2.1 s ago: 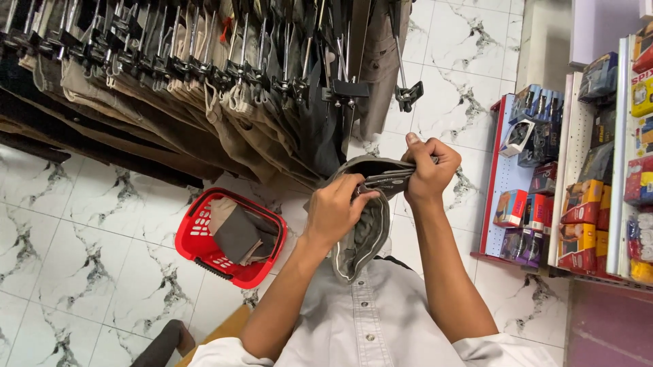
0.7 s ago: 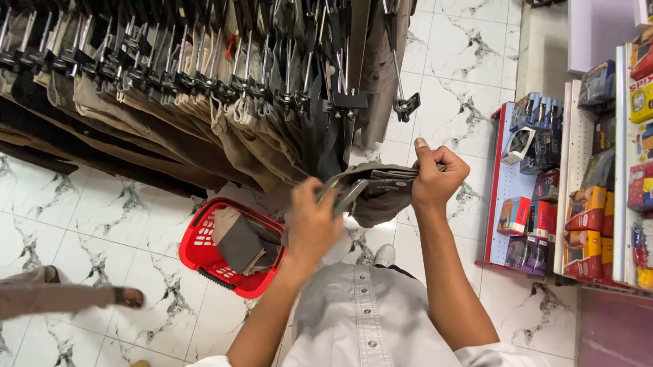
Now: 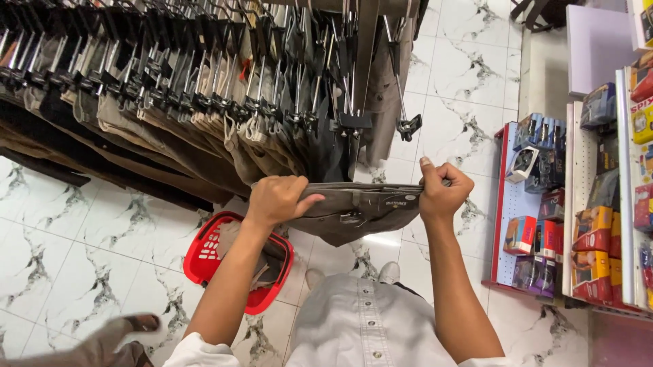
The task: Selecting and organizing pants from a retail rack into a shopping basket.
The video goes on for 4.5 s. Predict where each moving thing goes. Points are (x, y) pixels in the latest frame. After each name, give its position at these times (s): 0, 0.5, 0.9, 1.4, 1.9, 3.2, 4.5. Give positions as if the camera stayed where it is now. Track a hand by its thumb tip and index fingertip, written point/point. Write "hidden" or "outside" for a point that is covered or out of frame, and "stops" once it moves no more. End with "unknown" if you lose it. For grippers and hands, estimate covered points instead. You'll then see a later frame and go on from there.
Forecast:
olive-grey pants: (357, 209) (347, 205) (354, 214) (357, 222) (343, 230) (307, 257) (333, 264)
black and metal clip hanger: hidden hidden hidden (328, 52) (323, 49) (287, 79) (337, 166)
left hand: (322, 197)/(298, 190) (312, 184)/(286, 188) (375, 131)/(338, 101) (325, 101)/(317, 88) (315, 106)/(320, 100) (267, 145)/(273, 142) (319, 276)/(324, 260)
right hand: (424, 160)/(430, 188) (412, 162)/(422, 190) (399, 167)/(417, 194) (405, 170)/(421, 196) (384, 179)/(399, 202) (338, 204)/(356, 227) (342, 225)/(341, 208)

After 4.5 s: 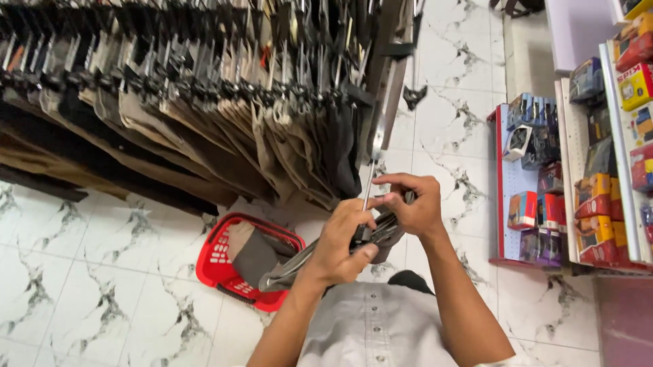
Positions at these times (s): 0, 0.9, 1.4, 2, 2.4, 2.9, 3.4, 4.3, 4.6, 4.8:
olive-grey pants: (377, 236) (562, 325) (550, 325) (519, 290) (509, 270) (508, 264) (506, 264) (529, 281) (533, 278) (539, 282)
black and metal clip hanger: (380, 138) (450, 218) (461, 239) (476, 251) (473, 235) (472, 229) (473, 234) (467, 244) (467, 246) (469, 239)
left hand: (373, 245)/(373, 230) (532, 262)/(545, 233) (536, 260)/(545, 239) (562, 225)/(558, 214) (533, 217)/(527, 212) (543, 220)/(511, 193) (539, 223)/(523, 201) (545, 229)/(534, 226) (550, 232)/(536, 227) (559, 239)/(537, 215)
right hand: (386, 196)/(376, 184) (538, 259)/(520, 250) (544, 262)/(543, 237) (544, 208)/(545, 203) (556, 179)/(532, 216) (556, 185)/(535, 223) (575, 191)/(533, 225) (585, 206)/(527, 230) (589, 206)/(529, 225) (590, 203)/(531, 225)

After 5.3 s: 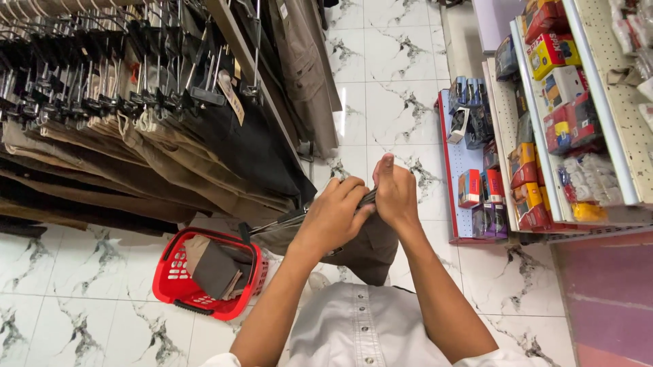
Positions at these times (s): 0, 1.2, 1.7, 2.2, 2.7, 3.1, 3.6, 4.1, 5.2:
olive-grey pants: (365, 245) (358, 231) (356, 238) (354, 232) (357, 240) (358, 224) (362, 205) (369, 201) (361, 215)
black and metal clip hanger: (304, 214) (333, 192) (326, 205) (313, 205) (316, 211) (324, 193) (363, 165) (392, 168) (404, 182)
left hand: (371, 208)/(368, 195) (315, 173)/(328, 181) (300, 162)/(320, 192) (312, 162)/(330, 194) (320, 160)/(334, 185) (222, 206)/(225, 182) (272, 190)/(279, 188) (300, 177)/(305, 166) (334, 184)/(337, 186)
right hand: (392, 151)/(375, 190) (360, 191)/(356, 187) (353, 201)/(349, 198) (345, 200)/(340, 191) (338, 220)/(338, 187) (394, 193)/(404, 168) (457, 162)/(456, 150) (451, 172)/(458, 163) (372, 169)/(361, 163)

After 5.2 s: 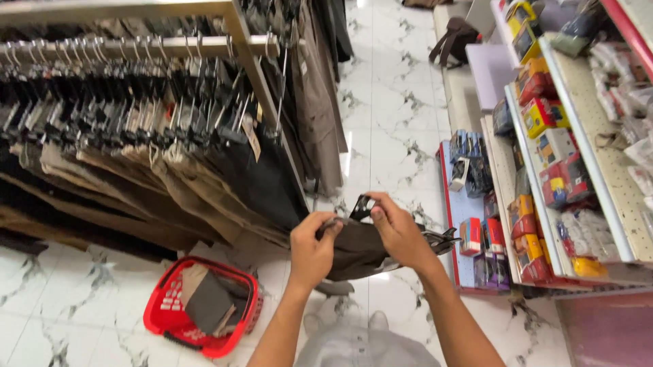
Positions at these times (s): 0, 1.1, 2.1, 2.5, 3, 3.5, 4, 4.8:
olive-grey pants: (362, 251) (345, 246) (360, 257) (361, 257) (359, 246) (390, 219) (374, 229) (338, 251)
black and metal clip hanger: (403, 222) (386, 229) (394, 250) (394, 249) (383, 214) (409, 184) (413, 183) (358, 200)
left hand: (338, 219)/(341, 221) (323, 221)/(328, 223) (321, 223)/(322, 228) (318, 224)/(319, 232) (328, 223)/(319, 199) (376, 251)/(370, 214) (315, 269)/(316, 252) (281, 286)/(282, 275)
right hand: (374, 208)/(364, 202) (358, 223)/(358, 210) (387, 239)/(384, 228) (391, 236)/(392, 240) (374, 217)/(369, 204) (409, 194)/(404, 173) (409, 188)/(410, 176) (360, 205)/(360, 195)

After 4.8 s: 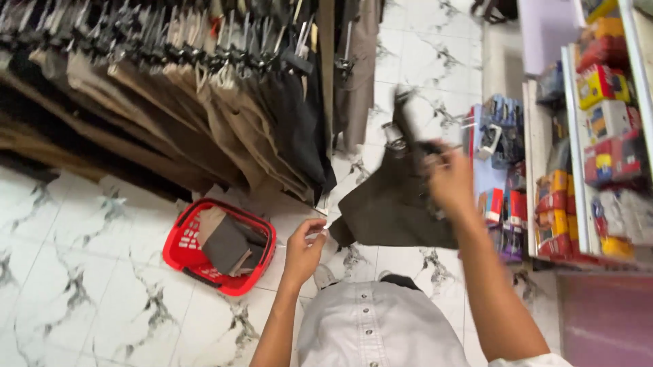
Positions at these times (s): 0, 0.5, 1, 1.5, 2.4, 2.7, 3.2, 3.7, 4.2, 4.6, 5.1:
olive-grey pants: (393, 204) (415, 238) (430, 224) (457, 251) (434, 252) (445, 263) (441, 242) (422, 226) (441, 248) (429, 242) (423, 262)
black and metal clip hanger: (423, 151) (400, 194) (448, 185) (443, 197) (435, 220) (440, 227) (450, 193) (434, 191) (426, 196) (414, 202) (399, 211)
left hand: (325, 233)/(325, 222) (385, 260)/(382, 249) (424, 296)/(420, 282) (418, 292)/(415, 281) outside outside (341, 220)/(330, 235) unknown
right hand: (427, 157)/(425, 146) (399, 203)/(391, 193) (449, 190)/(442, 193) (447, 204)/(436, 193) (442, 225)/(427, 209) (447, 234)/(436, 225) (454, 205)/(440, 185) (444, 199)/(430, 188) (436, 204)/(422, 189) (422, 205)/(414, 202) (407, 214)/(382, 188)

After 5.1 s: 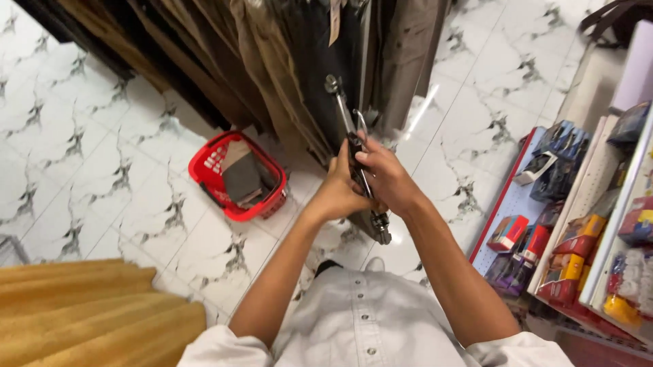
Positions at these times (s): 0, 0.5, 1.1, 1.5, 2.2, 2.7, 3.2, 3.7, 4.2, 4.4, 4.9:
olive-grey pants: (362, 209) (304, 181) (287, 172) (278, 178) (272, 189) (258, 176) (317, 149) (337, 96) (310, 107) (290, 93) (268, 65)
black and metal clip hanger: (356, 155) (282, 139) (263, 144) (249, 136) (282, 148) (278, 128) (335, 94) (348, 79) (325, 96) (306, 81) (297, 48)
left hand: (387, 210)/(346, 141) (291, 151)/(292, 144) (274, 150)/(270, 159) (258, 148)/(254, 155) (284, 163)/(281, 176) (278, 133)/(285, 112) (334, 99)/(341, 76) (306, 16)/outside (279, 17)/outside (278, 14)/outside outside
right hand: (358, 156)/(353, 133) (418, 167)/(416, 159) (380, 187)/(381, 186) (374, 184)/(377, 184) (361, 170)/(365, 172) (315, 160)/(321, 138) (329, 126)/(344, 89) (344, 89)/(348, 63) (321, 103)/(332, 84) (300, 87)/(316, 67) (289, 48)/(309, 32)

